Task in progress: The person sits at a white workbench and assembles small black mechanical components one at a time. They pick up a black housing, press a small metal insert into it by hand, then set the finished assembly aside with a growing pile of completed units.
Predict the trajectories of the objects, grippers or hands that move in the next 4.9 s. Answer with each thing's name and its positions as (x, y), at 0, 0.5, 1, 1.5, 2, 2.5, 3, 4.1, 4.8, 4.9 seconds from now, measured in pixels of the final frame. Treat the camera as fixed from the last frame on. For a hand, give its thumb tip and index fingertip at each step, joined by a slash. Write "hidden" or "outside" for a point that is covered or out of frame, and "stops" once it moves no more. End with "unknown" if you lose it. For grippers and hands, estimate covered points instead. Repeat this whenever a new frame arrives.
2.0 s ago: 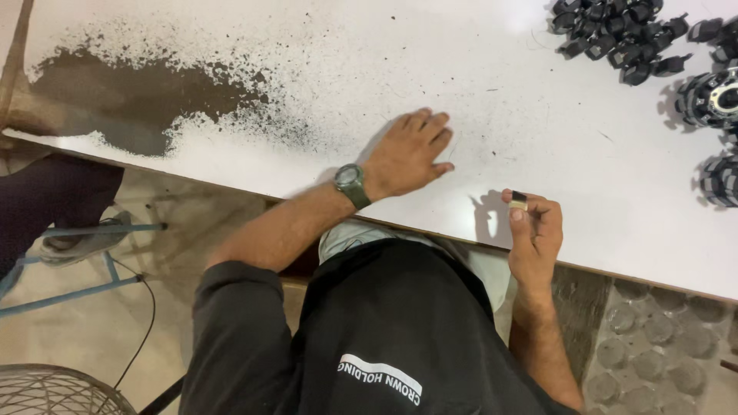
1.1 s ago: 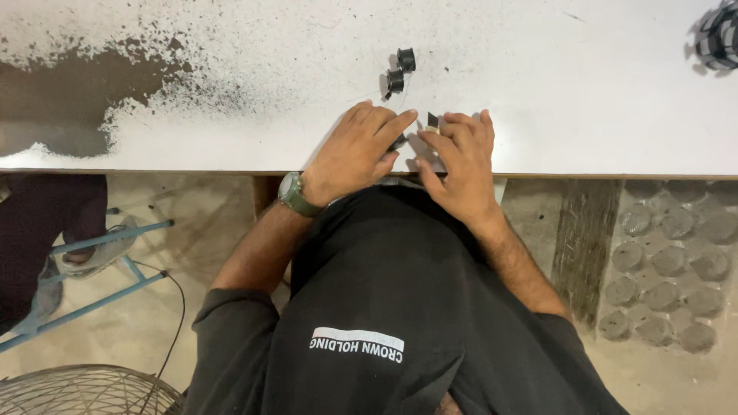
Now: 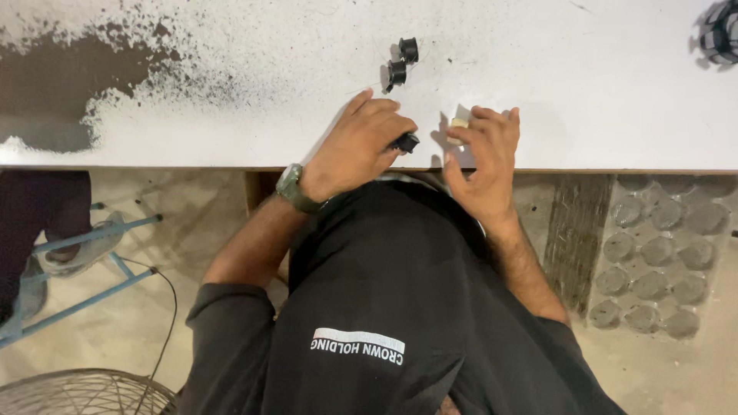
small blade with taped handle: (459, 123) (423, 128) (442, 135) (426, 174) (424, 172) (423, 172) (422, 171) hidden (430, 122) (434, 123)
left hand: (396, 156)/(416, 129) (411, 145)/(408, 133) (396, 170)/(386, 144) (395, 155)/(394, 147) (399, 156)/(397, 154) (394, 155)/(394, 150) (399, 149)/(401, 147) (387, 151)/(388, 146) (394, 140)/(394, 131) (392, 142)/(394, 133)
right hand: (448, 154)/(450, 133) (409, 157)/(416, 140) (422, 159)/(430, 147) (415, 165)/(417, 158) (412, 162)/(415, 155) (412, 162)/(416, 157) (413, 162)/(415, 156) (409, 157)/(404, 154) (409, 148)/(420, 127) (411, 148)/(422, 129)

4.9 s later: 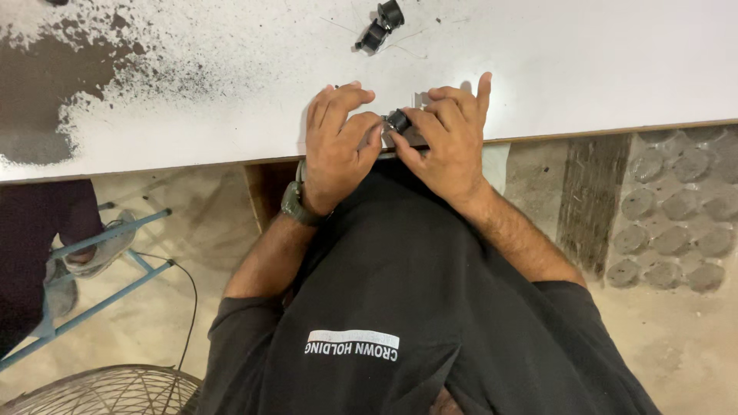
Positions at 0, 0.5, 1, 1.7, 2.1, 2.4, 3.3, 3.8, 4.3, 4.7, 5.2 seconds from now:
small blade with taped handle: (420, 104) (408, 107) (404, 148) (434, 99) (435, 114) (388, 94) (406, 104) (408, 160) stops
small black coil housing: (398, 120) (391, 128) (394, 119) (429, 79) (486, 46) stops
small black coil housing: (372, 38) (372, 38) (372, 38) (372, 38) (362, 88) (352, 105) (396, 127) (397, 133) (398, 128) stops
left hand: (375, 130)/(375, 121) (373, 130)/(374, 123) (375, 130)/(369, 123) (366, 77)/(343, 55) (359, 104)/(354, 77) (345, 124)/(333, 103) (373, 143)/(378, 129) (375, 144)/(374, 134) (375, 144)/(374, 136) (377, 144)/(376, 139) (380, 143)/(379, 133)
right hand: (397, 134)/(406, 112) (394, 144)/(401, 121) (399, 148)/(403, 140) (435, 110)/(437, 98) (439, 132)/(427, 122) (375, 131)/(376, 111) (405, 144)/(391, 116) (401, 157)/(406, 149) (402, 154)/(402, 148) stops

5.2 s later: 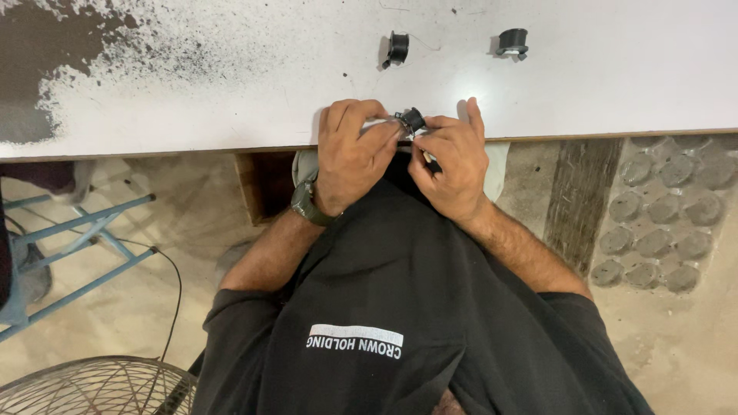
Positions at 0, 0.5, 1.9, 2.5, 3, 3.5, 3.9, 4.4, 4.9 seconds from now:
small blade with taped handle: (428, 158) hidden (433, 102) (430, 102) (436, 101) (423, 155) (443, 137) (455, 91) (434, 88)
small black coil housing: (412, 120) (405, 120) (411, 121) (406, 123) (408, 119) (409, 120) (434, 102) (510, 54) (510, 54)
small black coil housing: (397, 47) (397, 47) (397, 47) (397, 47) (397, 47) (397, 47) (397, 47) (391, 88) (407, 108)
left hand: (396, 136)/(397, 126) (392, 133)/(391, 126) (389, 124)/(389, 120) (387, 125)/(384, 120) (387, 126)/(377, 122) (390, 132)/(383, 129) (399, 129)/(397, 110) (407, 95)/(404, 69) (367, 109)/(378, 68)
right hand: (419, 145)/(420, 141) (415, 142)/(414, 147) (414, 137)/(424, 117) (411, 139)/(419, 118) (414, 136)/(423, 114) (414, 146)/(414, 139) (438, 125)/(435, 115) (432, 135)/(441, 106) (411, 127)/(423, 102)

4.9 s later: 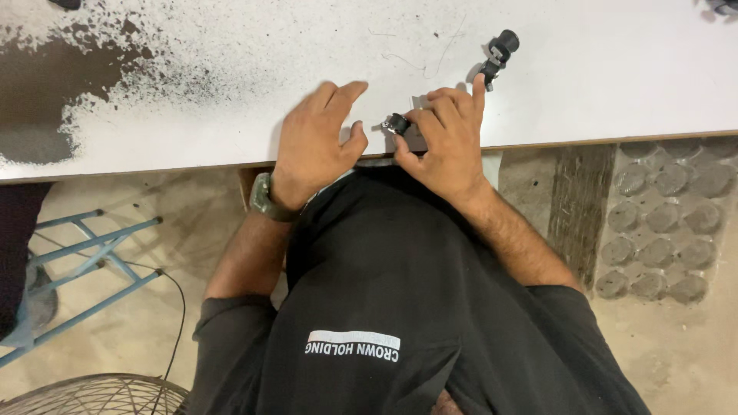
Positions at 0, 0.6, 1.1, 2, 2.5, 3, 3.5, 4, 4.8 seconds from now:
small blade with taped handle: (420, 105) (416, 136) (414, 162) (410, 158) (412, 130) (414, 101) (407, 113) (403, 117) (411, 167)
small black coil housing: (397, 123) (395, 126) (394, 126) (394, 126) (392, 126) (391, 124) (389, 133) (389, 138) (399, 135)
left hand: (359, 125)/(367, 88) (382, 144)/(381, 137) (379, 142)/(380, 133) (379, 141)/(379, 134) (380, 142)/(379, 137) (365, 134)/(368, 115) (367, 142)/(368, 136) (371, 139)/(369, 134) (386, 146)/(379, 140)
right hand: (401, 141)/(410, 118) (394, 142)/(408, 120) (404, 153)/(405, 141) (403, 149)/(405, 144) (400, 150)/(396, 148) (392, 141)/(401, 114) (388, 147)/(400, 127) (391, 152)/(400, 131) (403, 155)/(402, 151)

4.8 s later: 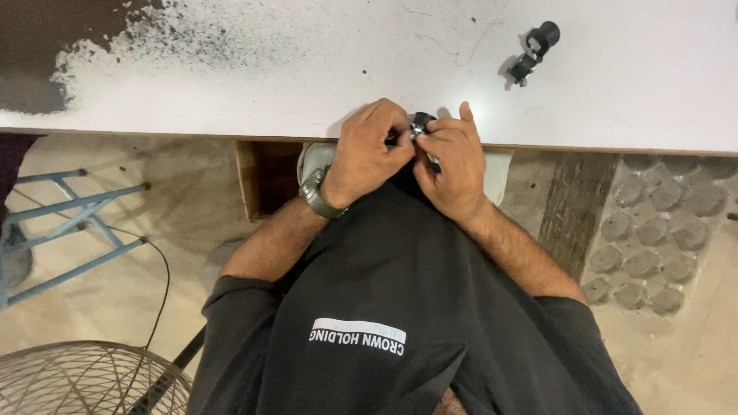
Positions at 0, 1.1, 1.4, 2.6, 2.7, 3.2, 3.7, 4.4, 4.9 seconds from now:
small blade with taped handle: (430, 158) (336, 133) (460, 83) (458, 100) (457, 99) (443, 153) (439, 154) (437, 141) (434, 131)
small black coil housing: hidden hidden (353, 20) (432, 117) (431, 117) (427, 114) stops
small black coil housing: hidden hidden outside (420, 43) stops
right hand: (423, 145)/(425, 141) (341, 133)/(340, 124) (459, 90)/(462, 82) (425, 133)/(441, 105) (424, 132)/(442, 106) (432, 141)/(440, 135) (429, 141)/(432, 136) (426, 138)/(429, 139) (437, 140)/(427, 133)

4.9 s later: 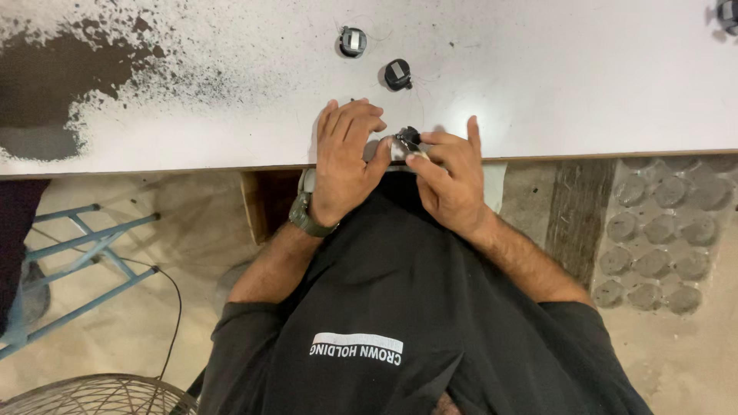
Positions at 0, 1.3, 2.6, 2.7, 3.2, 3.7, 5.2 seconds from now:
small blade with taped handle: (420, 153) (431, 122) (476, 108) (468, 105) (433, 119) (441, 170) (427, 179)
small black coil housing: (398, 75) (398, 75) (394, 84) (395, 112) (404, 125) (412, 138) (410, 139)
left hand: (387, 141)/(384, 130) (387, 150)/(382, 146) (410, 86)/(402, 78) (407, 110)/(412, 95) (387, 151)/(416, 123) (400, 153)/(400, 144) (398, 152)/(398, 146)
right hand: (423, 161)/(412, 156) (416, 159)/(419, 138) (471, 134)/(469, 118) (444, 145)/(454, 114) (414, 151)/(429, 134) (427, 157)/(430, 152) (419, 160)/(419, 164)

